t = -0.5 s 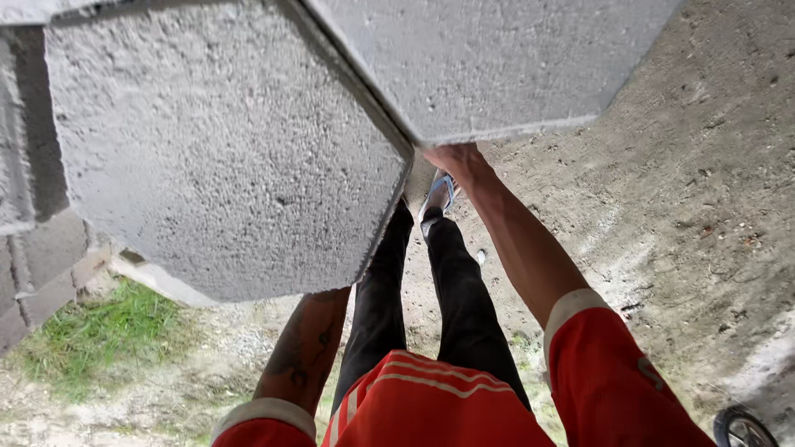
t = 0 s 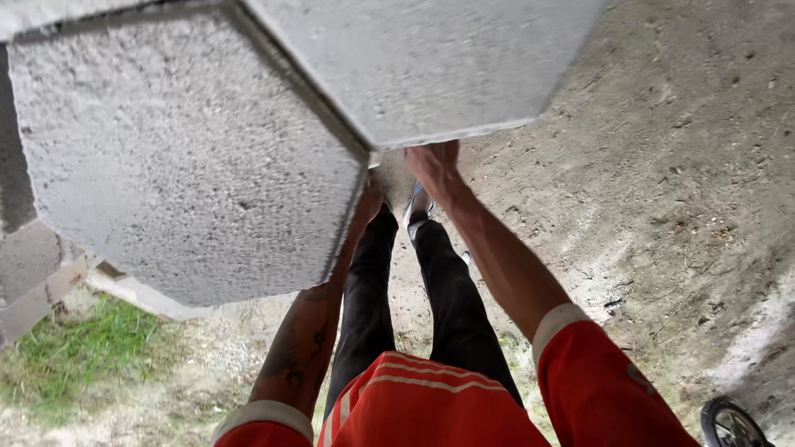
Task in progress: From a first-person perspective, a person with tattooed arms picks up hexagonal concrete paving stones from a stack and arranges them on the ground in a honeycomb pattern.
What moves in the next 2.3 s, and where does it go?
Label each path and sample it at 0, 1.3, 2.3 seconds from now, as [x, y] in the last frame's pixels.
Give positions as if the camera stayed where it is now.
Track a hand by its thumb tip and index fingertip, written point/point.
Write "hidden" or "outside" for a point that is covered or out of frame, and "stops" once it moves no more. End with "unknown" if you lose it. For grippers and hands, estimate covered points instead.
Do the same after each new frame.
left hand: [376, 183]/[372, 166] outside [236, 215]/[260, 206]
right hand: [415, 147]/[419, 146] outside [419, 173]/[409, 154]

